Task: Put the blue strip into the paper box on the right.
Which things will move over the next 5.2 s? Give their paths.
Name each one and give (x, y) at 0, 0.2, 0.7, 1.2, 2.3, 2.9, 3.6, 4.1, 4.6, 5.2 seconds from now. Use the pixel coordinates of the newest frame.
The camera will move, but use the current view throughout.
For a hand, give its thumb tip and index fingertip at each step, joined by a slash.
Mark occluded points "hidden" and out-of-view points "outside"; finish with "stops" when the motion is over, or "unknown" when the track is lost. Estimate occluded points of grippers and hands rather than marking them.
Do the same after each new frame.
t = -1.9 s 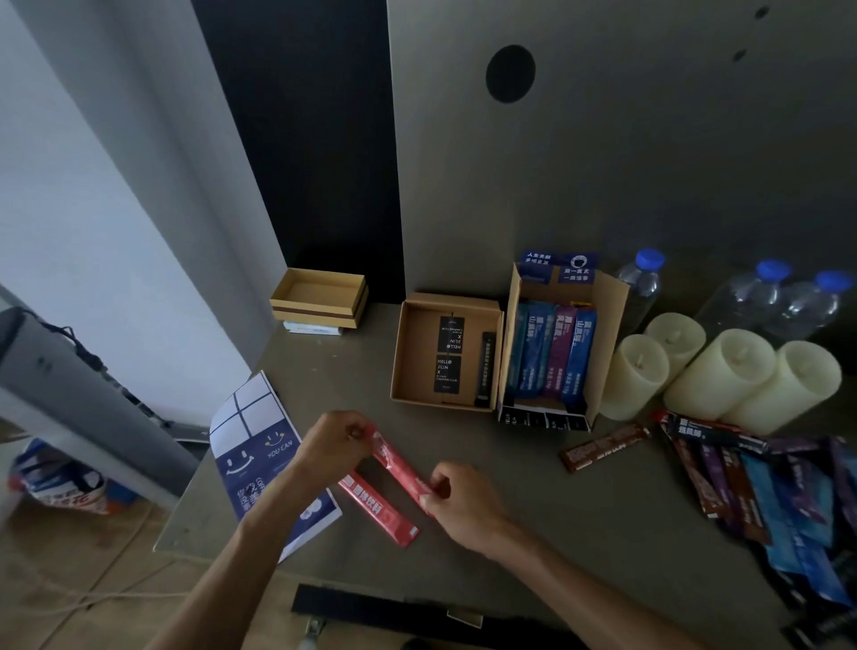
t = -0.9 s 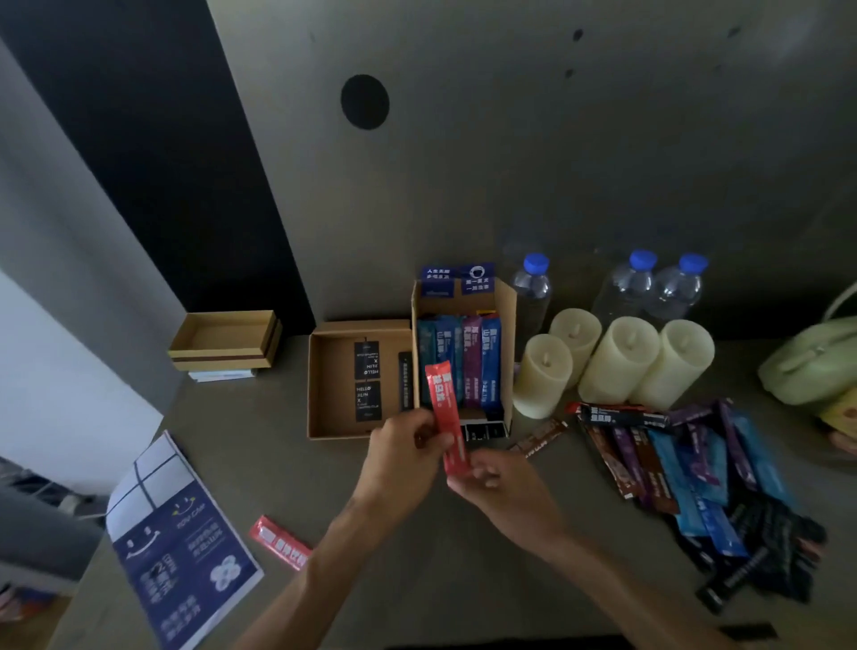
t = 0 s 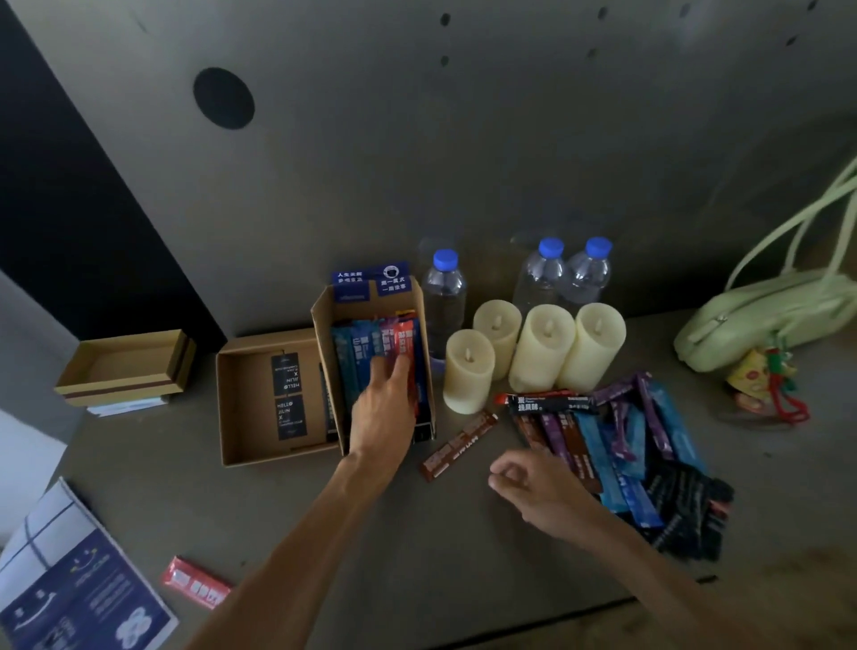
black stick packet: (552, 402) (552, 402) (545, 405) (503, 410) (411, 404) (388, 366) (379, 359) (374, 357) (382, 360) (381, 353)
left hand: (406, 391)/(405, 350) (401, 389)/(399, 351) (403, 392)/(402, 357) (500, 401)/(498, 398) (427, 426)/(416, 435) (382, 388)/(380, 376) (388, 408)/(375, 339) (386, 391)/(366, 356) (390, 387)/(376, 364) (399, 393)/(390, 370)
right hand: (488, 479)/(488, 478) (567, 428)/(560, 433) (558, 412)/(549, 391) (488, 433)/(503, 433) (424, 440)/(428, 448) (453, 445)/(449, 443) (471, 430)/(469, 428) (425, 403)/(428, 411) (423, 404)/(427, 406) (425, 411)/(431, 417)

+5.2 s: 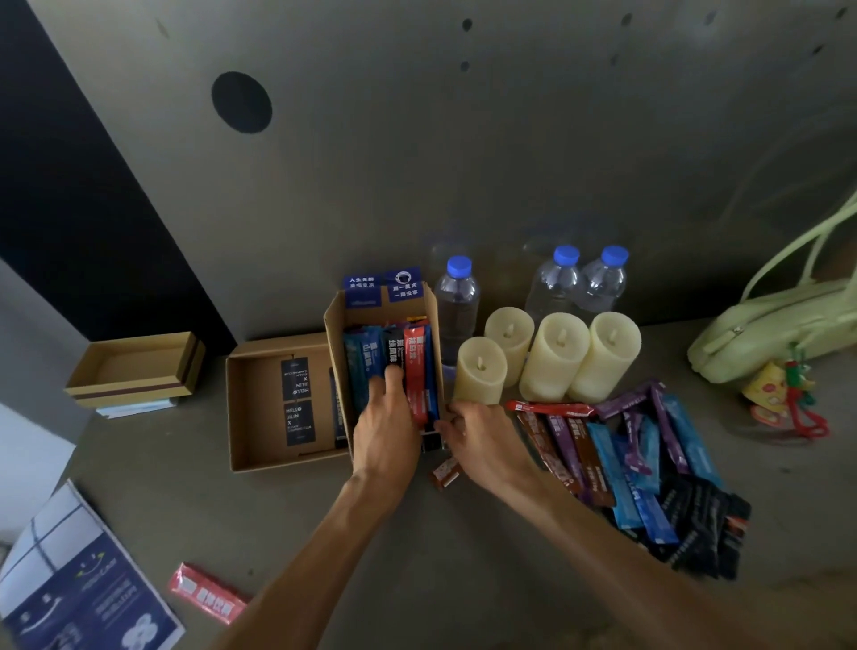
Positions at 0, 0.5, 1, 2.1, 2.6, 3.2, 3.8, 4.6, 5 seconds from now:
brown stick packet: (544, 449) (544, 443) (576, 458) (548, 449) (501, 403) (403, 380) (417, 370) (422, 368) (407, 366)
left hand: (409, 401)/(401, 378) (494, 460)/(505, 440) (524, 465)/(536, 413) (545, 431)/(550, 430) (466, 404)/(473, 405) (404, 364)/(406, 369) (411, 379)/(411, 367) (420, 391)/(413, 329) (449, 422)/(454, 406)
right hand: (437, 420)/(442, 426) (544, 467)/(559, 443) (589, 461)/(584, 484) (541, 390)/(562, 412) (543, 416)/(541, 413) (442, 437)/(447, 444) (438, 429)/(449, 442) (462, 424)/(469, 440) (545, 423)/(539, 416)

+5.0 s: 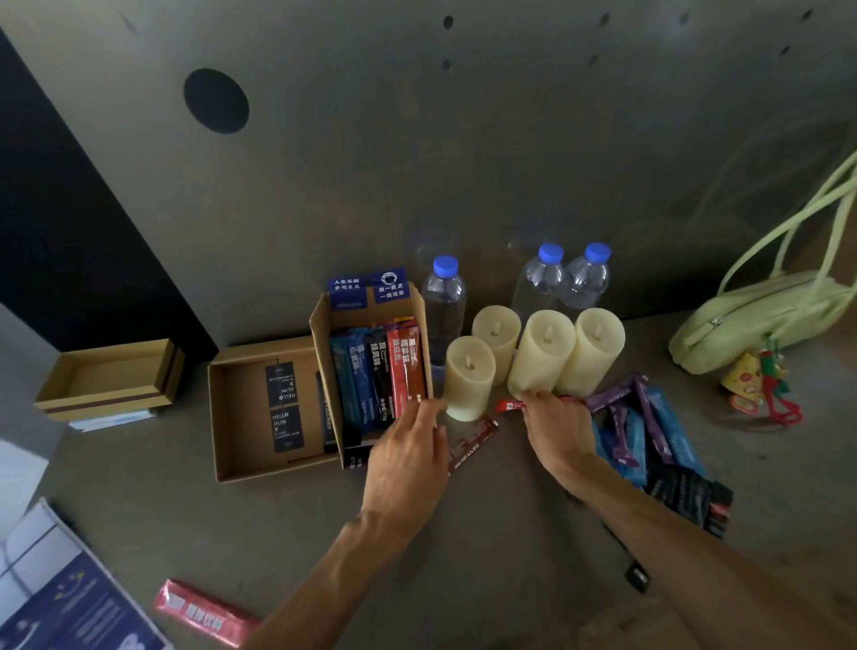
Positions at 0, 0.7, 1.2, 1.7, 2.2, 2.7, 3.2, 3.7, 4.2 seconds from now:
red stick packet: (528, 403) (482, 423) (452, 416) (368, 386) (388, 375) (391, 375) (395, 374) (393, 373) (384, 373)
left hand: (441, 423)/(445, 407) (459, 368)/(465, 384) (459, 405)/(458, 402) (374, 391)/(378, 387) (388, 387)/(383, 375) (386, 423)/(382, 348) (387, 423)/(397, 347) (394, 400)/(383, 401) (391, 395)/(382, 383)
right hand: (534, 420)/(529, 413) (488, 447)/(484, 439) (461, 448)/(459, 447) (438, 436)/(447, 428) (428, 436)/(435, 440) (427, 435)/(431, 440) (428, 434)/(436, 443) (428, 435)/(436, 447) (429, 435)/(441, 451)

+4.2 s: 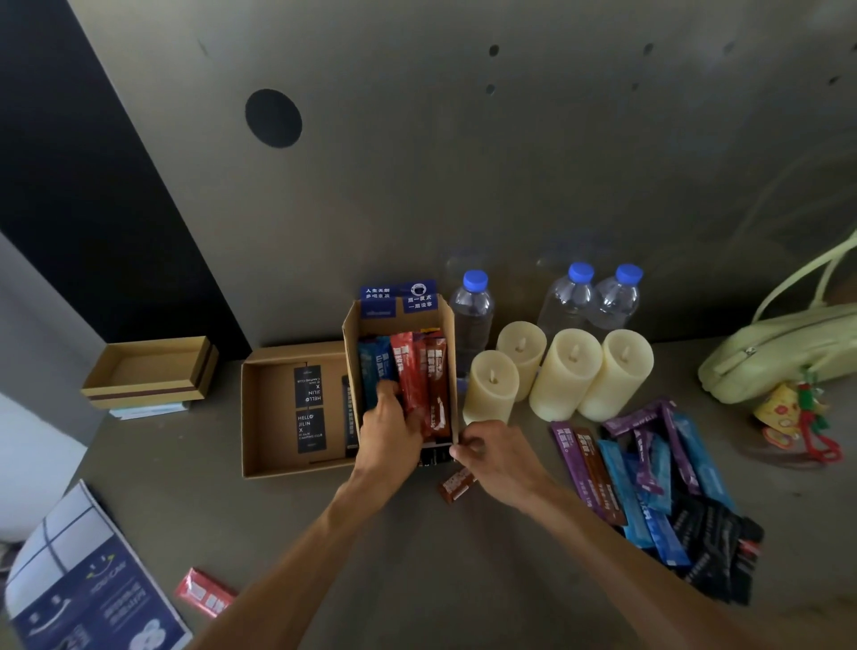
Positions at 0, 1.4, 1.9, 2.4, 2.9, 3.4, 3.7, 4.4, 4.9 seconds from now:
brown stick packet: (457, 485) (457, 485) (457, 485) (471, 469) (499, 511) (488, 490) (477, 474) (413, 451) (375, 406)
left hand: (415, 404)/(406, 392) (416, 430)/(419, 382) (418, 443)/(420, 373) (446, 515)/(459, 486) (466, 518)/(462, 517) (473, 507)/(478, 511) (465, 481)/(467, 481) (421, 436)/(416, 425) (358, 408)/(349, 395)
right hand: (450, 446)/(461, 463) (451, 445)/(456, 455) (468, 452)/(465, 451) (499, 473)/(481, 455) (508, 487)/(501, 497) (503, 439)/(501, 455) (501, 447)/(494, 452) (419, 470)/(416, 469) (390, 414)/(386, 412)

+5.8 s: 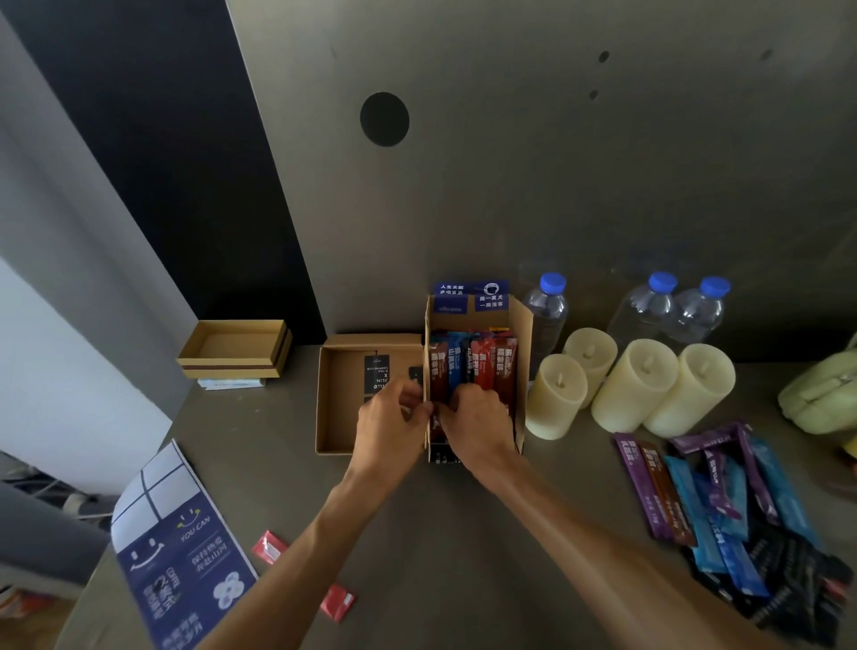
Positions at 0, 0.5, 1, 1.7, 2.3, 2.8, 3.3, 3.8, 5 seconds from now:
pink-red stick packet: (276, 551) (276, 551) (285, 574) (357, 520) (430, 469) (463, 399) (459, 391) (464, 381) (470, 384)
left hand: (427, 401)/(425, 392) (281, 511)/(288, 500) (267, 539)/(263, 533) (340, 463)/(349, 462) (428, 456)/(427, 440) (431, 389)/(427, 382) (425, 390)/(427, 375) (429, 388)/(428, 373) (620, 483)/(628, 485)
right hand: (437, 398)/(448, 403) (370, 517)/(382, 527) (299, 591)/(319, 555) (383, 533)/(364, 547) (429, 489)/(427, 492) (473, 417)/(469, 427) (464, 408)/(460, 414) (459, 399)/(460, 401) (663, 493)/(657, 489)

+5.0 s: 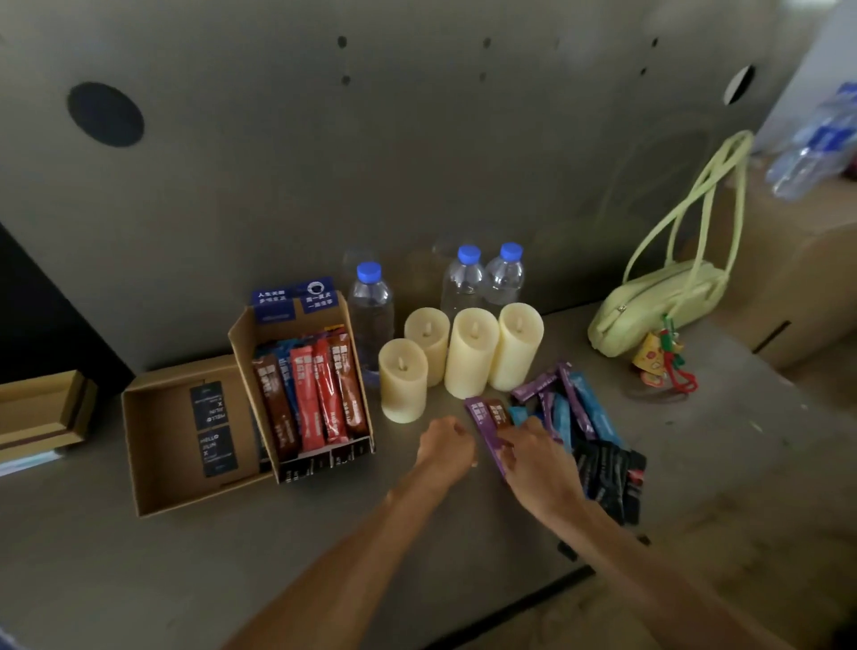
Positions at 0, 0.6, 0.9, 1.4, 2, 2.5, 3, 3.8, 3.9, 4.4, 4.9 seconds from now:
purple stick packet: (487, 436) (498, 444) (488, 420) (413, 403) (293, 409) (290, 396) (290, 399) stops
purple stick packet: (548, 411) (548, 411) (548, 411) (548, 411) (548, 411) (548, 411) (548, 411) (550, 415) (548, 417) (546, 389) (500, 396)
left hand: (467, 444)/(475, 443) (490, 426)/(485, 430) (484, 402)/(485, 403) (418, 371)/(422, 365) (239, 350)/(238, 322) (238, 357)/(236, 320) (314, 366)/(309, 330) (534, 452)/(549, 412) (531, 459)/(544, 414) (529, 415)/(522, 407) (481, 422)/(480, 446)
right hand: (502, 442)/(500, 439) (506, 453)/(497, 439) (488, 436)/(491, 432) (418, 416)/(423, 418) (304, 416)/(304, 420) (290, 422)/(295, 406) (339, 441)/(353, 437) (552, 436)/(558, 442) (546, 440)/(556, 439) (581, 369)/(579, 381) (500, 372)/(508, 383)

